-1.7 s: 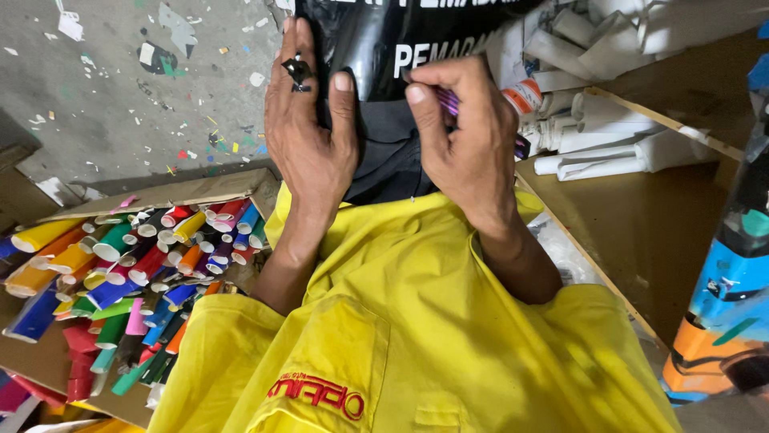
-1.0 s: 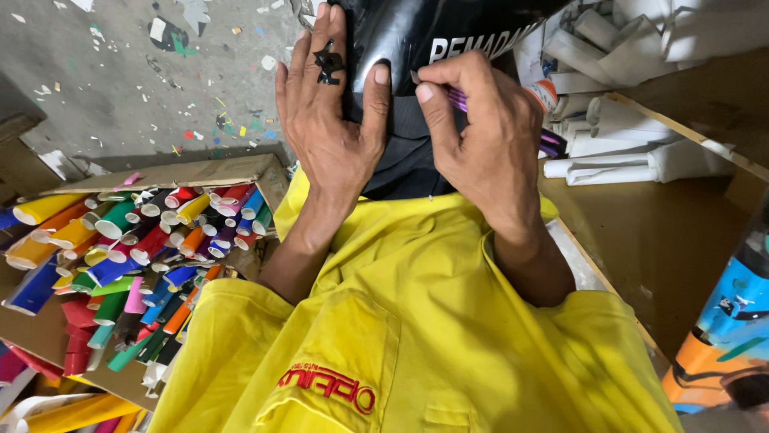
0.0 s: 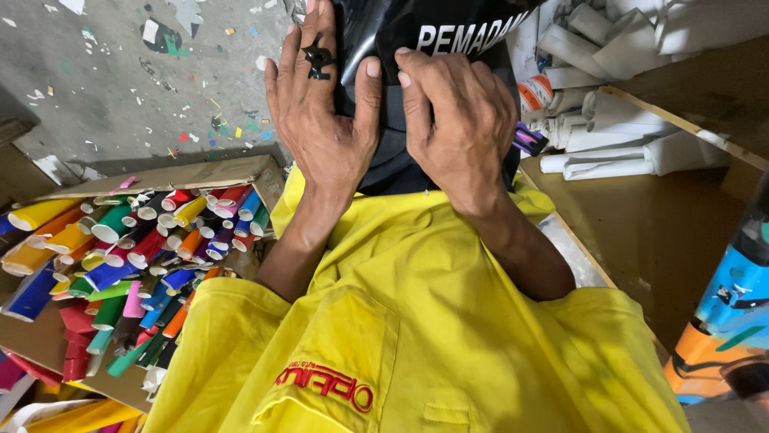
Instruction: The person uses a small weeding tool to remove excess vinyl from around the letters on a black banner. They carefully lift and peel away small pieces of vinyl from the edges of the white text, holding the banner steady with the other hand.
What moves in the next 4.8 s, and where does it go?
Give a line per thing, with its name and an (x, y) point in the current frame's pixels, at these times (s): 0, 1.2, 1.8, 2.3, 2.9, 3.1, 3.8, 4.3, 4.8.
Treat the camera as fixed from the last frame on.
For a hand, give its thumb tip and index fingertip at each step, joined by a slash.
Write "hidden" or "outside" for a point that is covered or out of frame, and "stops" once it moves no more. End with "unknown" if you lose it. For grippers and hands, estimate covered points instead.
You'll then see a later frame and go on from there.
black vinyl banner with white lettering: (421, 24) (416, 29) (418, 27) (421, 26) (411, 22) (408, 25) (405, 35) (395, 31) (396, 35)
purple craft knife: (519, 135) (476, 105) (471, 107) (517, 152) (446, 90) (451, 89) (462, 87) (454, 80) (457, 78)
clump of black vinyl scraps: (316, 57) (321, 60) (328, 65) (333, 69) (333, 66) (325, 59) (312, 44) stops
left hand: (369, 64)/(325, 8) (354, 68)/(331, 10) unknown
right hand: (407, 70)/(406, 55) (419, 81)/(432, 73) (402, 70)/(416, 63) (399, 69)/(402, 52) (410, 57)/(415, 48) (418, 57)/(421, 47) (410, 74)/(437, 35) (411, 51)/(420, 42) (422, 47)/(428, 50)

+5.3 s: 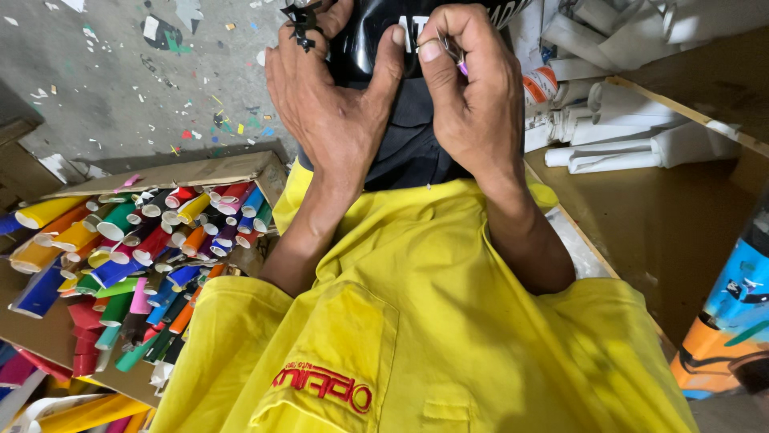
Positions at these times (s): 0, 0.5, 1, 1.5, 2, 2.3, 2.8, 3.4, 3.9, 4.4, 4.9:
black vinyl banner with white lettering: (402, 19) (417, 21) (421, 13) (406, 22) (428, 27) (435, 28) (436, 24) (439, 19) (434, 18) (400, 21) (424, 19)
purple craft knife: (461, 65) (483, 88) (507, 82) (470, 67) (504, 70) (492, 90) (495, 94) (549, 133) (534, 132) (471, 89) (516, 117)
clump of black vinyl scraps: (302, 22) (329, 45) (333, 48) (311, 43) (326, 52) (325, 46) (321, 46) (318, 41) (315, 42) (322, 46) (339, 54)
left hand: (396, 36)/(348, 9) (392, 43)/outside (384, 48)/(348, 4) (347, 49)/(334, 3) (389, 60)/(349, 10) (374, 51)/(356, 7) (371, 49)/(355, 12) (370, 47)/(353, 10) (367, 45)/(350, 10) (381, 48)/(351, 8) (374, 57)/(345, 2)
right hand: (427, 38)/(432, 48) (439, 46)/(451, 40) (359, 88)/(357, 61) (414, 45)/(461, 14) (479, 61)/(499, 43) (451, 63)/(469, 56) (428, 68)/(440, 62) (424, 64)/(423, 37) (414, 53)/(417, 35) (424, 54)/(426, 40) (386, 81)/(387, 57)

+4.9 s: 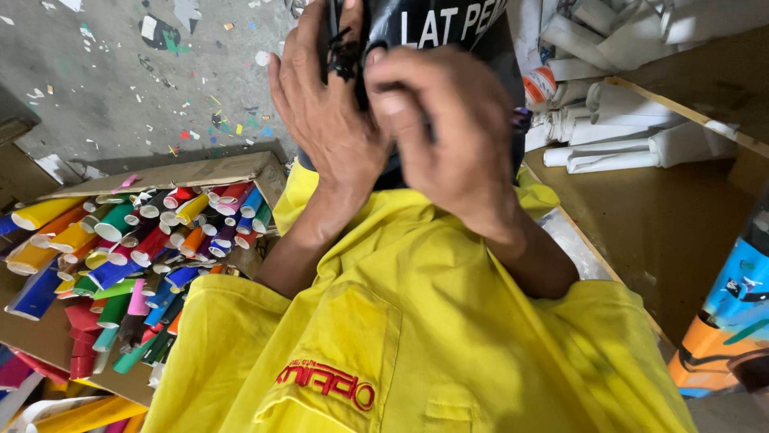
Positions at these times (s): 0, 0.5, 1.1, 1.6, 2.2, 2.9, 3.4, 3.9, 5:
black vinyl banner with white lettering: (427, 22) (434, 31) (421, 20) (417, 17) (412, 17) (392, 30) (411, 33) (392, 33) (399, 36)
purple craft knife: (519, 119) (514, 93) (487, 96) (538, 128) (527, 126) (458, 80) (469, 99) (466, 96) hidden
clump of black vinyl scraps: (342, 57) (331, 62) (320, 66) (320, 66) (321, 64) (316, 46) (302, 37) (298, 40) (294, 33)
left hand: (377, 59)/(349, 4) (364, 72)/(359, 22) (376, 69)/(351, 20) (375, 71)/(350, 18) (376, 69)/(350, 21) (382, 60)/(351, 20) (394, 49)/(349, 19) (393, 55)/(352, 27) (389, 39)/(345, 29)
right hand: (390, 83)/(390, 59) (463, 71)/(479, 61) (408, 69)/(420, 62) (406, 68)/(408, 53) (407, 57)/(407, 44) (420, 57)/(424, 37) (427, 76)/(444, 61) (422, 74)/(422, 44) (430, 64)/(426, 48)

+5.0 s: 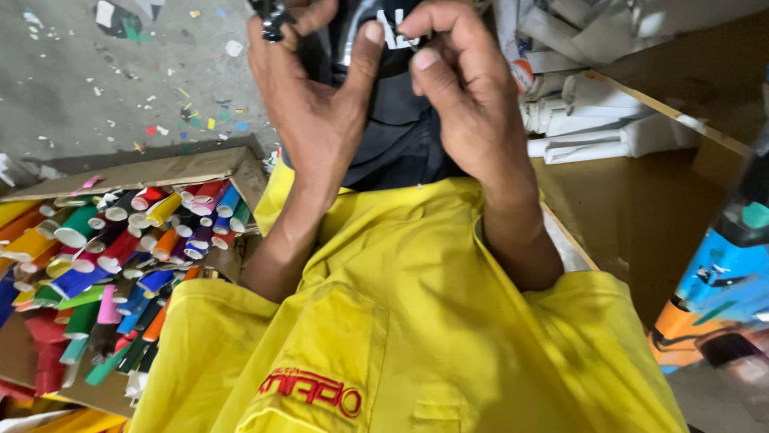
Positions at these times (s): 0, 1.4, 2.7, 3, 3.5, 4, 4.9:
black vinyl banner with white lettering: (387, 26) outside outside outside outside outside outside
purple craft knife: hidden (530, 69) (549, 158) (536, 155) (526, 155) (533, 155) hidden
left hand: (377, 30)/(330, 19) (387, 44)/outside (161, 3)/outside (161, 6)/outside (178, 41)/outside (185, 57)/outside (204, 43)/outside
right hand: (419, 56)/(415, 39) (359, 104)/(363, 78) (591, 87)/(581, 95) (561, 97)/(557, 89) (555, 87)/(554, 101) (550, 100)/(552, 99) (562, 108)/(567, 111)

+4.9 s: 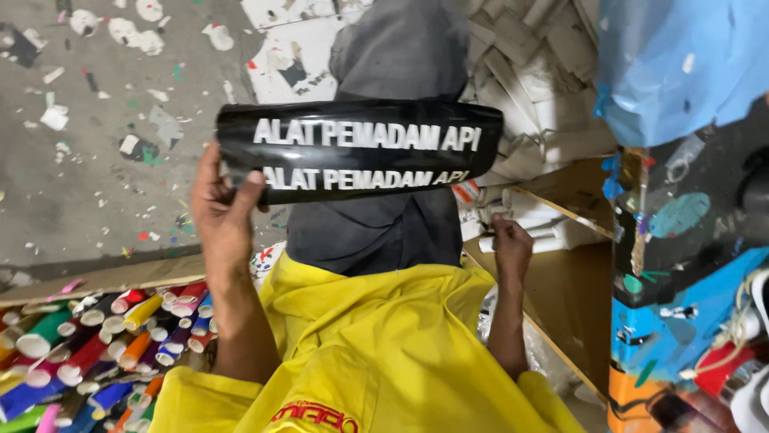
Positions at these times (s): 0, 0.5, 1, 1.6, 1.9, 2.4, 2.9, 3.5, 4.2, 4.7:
black vinyl banner with white lettering: (361, 149) (397, 194) (328, 176) (399, 225) (382, 216) (361, 200) (356, 199) (355, 200) (354, 200) (378, 162)
purple craft knife: hidden hidden (551, 161) (480, 174) (423, 183) (395, 173) (416, 163) (414, 165) (411, 163) (429, 190)
left hand: (261, 174)/(228, 132) (317, 215)/(299, 167) (239, 195)/(204, 140) (334, 216)/(332, 169) (351, 201)/(354, 176) (339, 182)/(336, 140) (343, 188)/(332, 139) (346, 192)/(333, 142) (346, 190)/(331, 140) (327, 180)/(307, 136)
right hand: (493, 219)/(497, 221) (510, 183)/(527, 184) (547, 169)/(550, 175) (358, 174)/(361, 141) (369, 175)/(378, 162) (342, 152)/(344, 130) (339, 153)/(340, 136) (342, 153)/(342, 138) (338, 149)/(344, 143) (384, 159)/(409, 150)

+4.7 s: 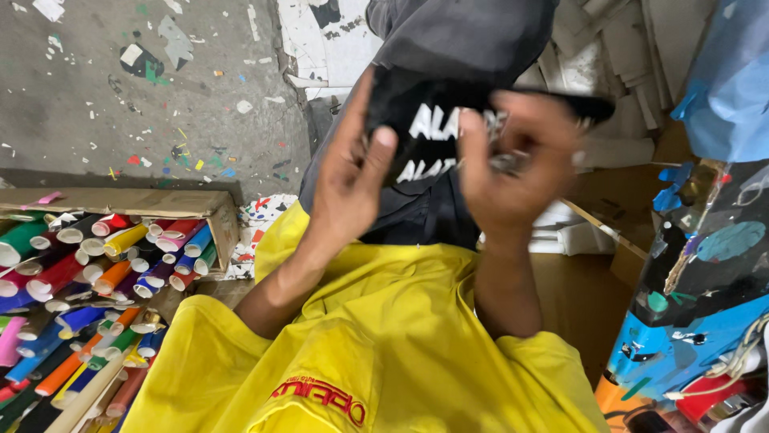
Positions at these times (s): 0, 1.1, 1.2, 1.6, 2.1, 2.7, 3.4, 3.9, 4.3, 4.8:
black vinyl banner with white lettering: (451, 120) (467, 92) (469, 93) (466, 95) (460, 96) (435, 107) (436, 115) (433, 113) stops
purple craft knife: (514, 160) (480, 187) (474, 182) (480, 192) (438, 204) (443, 220) (496, 238) (483, 235) (474, 231) (422, 204)
left hand: (390, 129)/(375, 75) (364, 125)/(392, 94) (341, 123)/(394, 97) (302, 135)/(401, 103) (363, 122)/(388, 93) (363, 147)/(381, 106) (348, 150)/(387, 113) (323, 147)/(380, 100) (318, 145)/(373, 98) (329, 146)/(371, 113)
right hand: (466, 115)/(507, 108) (396, 176)/(398, 153) (390, 173)/(394, 154) (393, 177)/(395, 165) (420, 200)/(435, 190) (402, 203)/(406, 188) (399, 200)/(396, 186) (393, 197)/(388, 183) (389, 189)/(385, 175) (392, 188)/(391, 172)

